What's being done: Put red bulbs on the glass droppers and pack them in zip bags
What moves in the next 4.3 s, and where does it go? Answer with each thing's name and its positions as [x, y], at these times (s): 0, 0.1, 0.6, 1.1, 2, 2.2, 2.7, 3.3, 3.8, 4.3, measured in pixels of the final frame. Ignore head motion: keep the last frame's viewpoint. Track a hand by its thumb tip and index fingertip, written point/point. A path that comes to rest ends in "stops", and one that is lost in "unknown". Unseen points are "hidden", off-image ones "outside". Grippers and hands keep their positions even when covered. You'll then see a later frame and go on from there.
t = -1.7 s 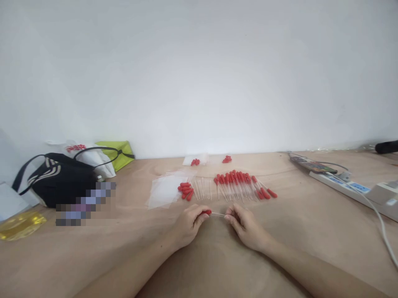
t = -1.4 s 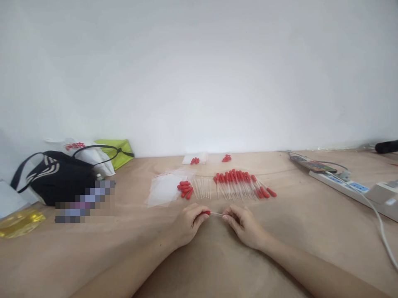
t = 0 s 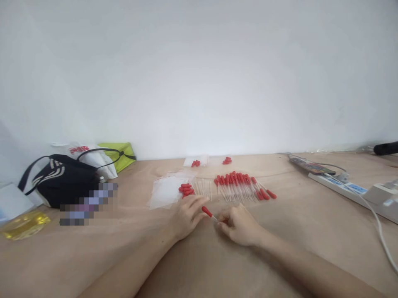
red rubber bulb: [207, 212] [214, 194] [221, 179] [219, 179] [212, 182] stops
glass dropper tube: [216, 220] [219, 203] [222, 187] [220, 188] [216, 191] stops
red rubber bulb: hidden hidden hidden [186, 197] [193, 204] [208, 211] [208, 211] [210, 219] [210, 223] [212, 214]
glass dropper tube: hidden hidden hidden hidden [217, 181] [229, 198] [223, 212] [222, 218] stops
left hand: [203, 211]/[207, 203] [195, 204]/[195, 195] [190, 199]/[190, 197] [189, 198]/[189, 199] [194, 206]/[196, 205] [205, 212]/[211, 209] [210, 213]/[212, 214] [213, 220]/[216, 224] [214, 226]/[217, 227] [211, 215]/[215, 211]
right hand: [221, 220]/[222, 229] [223, 208]/[223, 215] [222, 185]/[223, 186] [221, 186]/[223, 185] [218, 184]/[220, 188] [234, 200]/[234, 204] [230, 217]/[229, 221] [230, 217]/[226, 220] [229, 222]/[227, 228] [228, 223]/[227, 229]

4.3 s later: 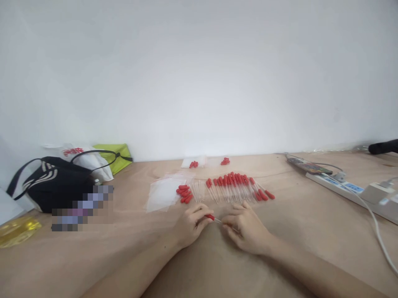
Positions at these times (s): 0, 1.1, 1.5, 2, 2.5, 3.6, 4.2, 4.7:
red rubber bulb: [210, 217] [214, 182] hidden hidden hidden hidden hidden hidden
glass dropper tube: [220, 222] [217, 190] hidden hidden hidden hidden hidden hidden
red rubber bulb: hidden [184, 199] [195, 213] [199, 210] [207, 217] [208, 228] [207, 222] [220, 177]
glass dropper tube: hidden hidden hidden [224, 199] [221, 216] [218, 226] [215, 222] [224, 186]
left hand: [209, 218]/[213, 213] [186, 199]/[188, 199] [193, 214]/[196, 214] [200, 213]/[202, 211] [209, 219]/[213, 220] [213, 229]/[212, 234] [210, 225]/[213, 226] [188, 203]/[187, 198]
right hand: [227, 226]/[226, 232] [213, 188]/[216, 190] [209, 189]/[209, 192] [227, 200]/[225, 202] [230, 222]/[223, 221] [226, 226]/[226, 234] [221, 224]/[220, 232] [224, 186]/[223, 185]

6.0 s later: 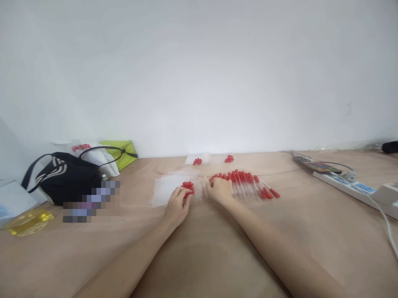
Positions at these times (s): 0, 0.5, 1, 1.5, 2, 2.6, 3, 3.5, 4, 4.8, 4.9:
red rubber bulb: [188, 193] [212, 208] [211, 209] [211, 217] [212, 219] [224, 174] [221, 177] hidden hidden hidden hidden
glass dropper tube: [208, 184] [232, 202] [222, 211] [220, 216] [220, 219] [228, 183] [223, 186] hidden hidden hidden hidden
red rubber bulb: hidden hidden hidden hidden hidden hidden hidden [184, 183] [205, 205] [208, 211] [208, 212]
glass dropper tube: hidden hidden hidden hidden hidden hidden hidden [203, 186] [227, 200] [220, 212] [220, 213]
left hand: [190, 195]/[193, 193] [212, 211]/[216, 212] [211, 210]/[216, 213] [213, 218]/[215, 222] [215, 219]/[216, 224] [203, 211]/[203, 215] [203, 212]/[203, 215] [188, 185]/[188, 185] [203, 204]/[204, 204] [209, 215]/[211, 217] [210, 215]/[211, 217]
right hand: [210, 184]/[213, 189] [242, 210]/[236, 210] [232, 216]/[226, 216] [229, 215]/[222, 217] [226, 218]/[222, 223] [227, 182]/[227, 180] [218, 184]/[220, 187] [206, 187]/[208, 190] [233, 200]/[230, 202] [229, 215]/[224, 217] [228, 216]/[223, 218]

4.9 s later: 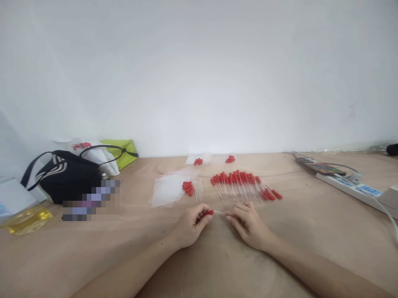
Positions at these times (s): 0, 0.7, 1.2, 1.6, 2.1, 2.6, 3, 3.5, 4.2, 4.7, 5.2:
red rubber bulb: [208, 213] [211, 222] [210, 217] [229, 174] [220, 178] hidden hidden hidden hidden hidden hidden
glass dropper tube: [221, 214] [222, 223] [220, 220] [233, 182] [224, 187] hidden hidden hidden hidden hidden hidden
red rubber bulb: hidden hidden hidden hidden hidden [180, 180] [194, 182] [207, 212] [210, 221] [209, 226] [208, 218]
glass dropper tube: hidden hidden hidden hidden hidden hidden [208, 181] [226, 210] [221, 221] [220, 225] [218, 220]
left hand: [211, 216]/[212, 218] [215, 226]/[216, 228] [210, 220]/[213, 215] [199, 213]/[199, 206] [196, 207]/[197, 207] [184, 182]/[184, 185] [191, 184]/[191, 186] [208, 215]/[210, 218] [212, 222]/[217, 226] [213, 228]/[215, 230] [208, 218]/[214, 214]
right hand: [230, 218]/[224, 219] [232, 222]/[228, 228] [227, 223]/[228, 231] [232, 180]/[231, 180] [221, 184]/[222, 186] unknown

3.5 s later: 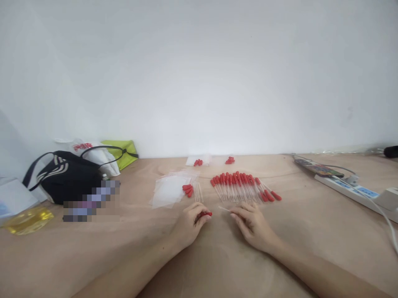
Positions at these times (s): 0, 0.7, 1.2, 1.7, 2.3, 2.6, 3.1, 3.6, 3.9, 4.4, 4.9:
red rubber bulb: [207, 214] [210, 222] [209, 227] [208, 219] [216, 179] [211, 184] hidden hidden hidden hidden hidden
glass dropper tube: [226, 211] [221, 222] [220, 226] [218, 222] [219, 187] [215, 191] hidden hidden hidden hidden hidden
red rubber bulb: hidden hidden hidden hidden hidden [186, 188] [187, 183] [189, 179] [201, 199] [206, 213] [209, 220]
glass dropper tube: hidden hidden hidden hidden hidden hidden [203, 190] [218, 192] [229, 194] [220, 212] [218, 220]
left hand: [208, 216]/[210, 219] [212, 223]/[217, 227] [213, 229]/[215, 231] [208, 219]/[214, 215] [191, 203]/[191, 195] [185, 192]/[187, 189] [190, 184]/[191, 185] [190, 180]/[191, 181] [201, 201]/[205, 197] [210, 215]/[212, 218] [210, 220]/[215, 225]
right hand: [235, 216]/[228, 216] [231, 223]/[224, 227] [229, 225]/[230, 234] [225, 223]/[228, 231] [218, 186]/[218, 185] [215, 187]/[219, 188] [205, 190]/[207, 190] unknown

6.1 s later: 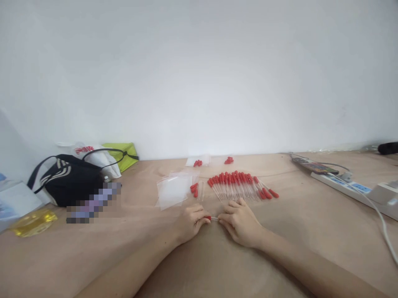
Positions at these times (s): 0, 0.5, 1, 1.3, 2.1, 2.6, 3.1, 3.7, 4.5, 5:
red rubber bulb: [208, 218] [218, 178] [211, 182] hidden hidden hidden hidden hidden hidden hidden
glass dropper tube: [215, 219] [222, 186] [214, 190] hidden hidden hidden hidden hidden hidden hidden
red rubber bulb: hidden hidden hidden [187, 186] [207, 200] [208, 207] [212, 212] [210, 216] [217, 180] [214, 178]
glass dropper tube: hidden hidden hidden [205, 188] [230, 192] [222, 206] [220, 211] [221, 215] [224, 190] [218, 186]
left hand: [211, 218]/[212, 222] [200, 212]/[201, 204] [200, 213]/[201, 212] [191, 187]/[191, 189] [205, 200]/[210, 196] [212, 211]/[212, 210] [213, 211]/[216, 216] [215, 217]/[216, 221] [194, 198]/[194, 189] [193, 199]/[194, 194]
right hand: [222, 220]/[223, 227] [223, 186]/[222, 185] [215, 186]/[217, 187] [207, 187]/[209, 191] [232, 193]/[228, 193] [232, 211]/[225, 210] [230, 211]/[222, 212] [229, 215]/[224, 219] [227, 194]/[224, 199] [216, 184]/[218, 185]

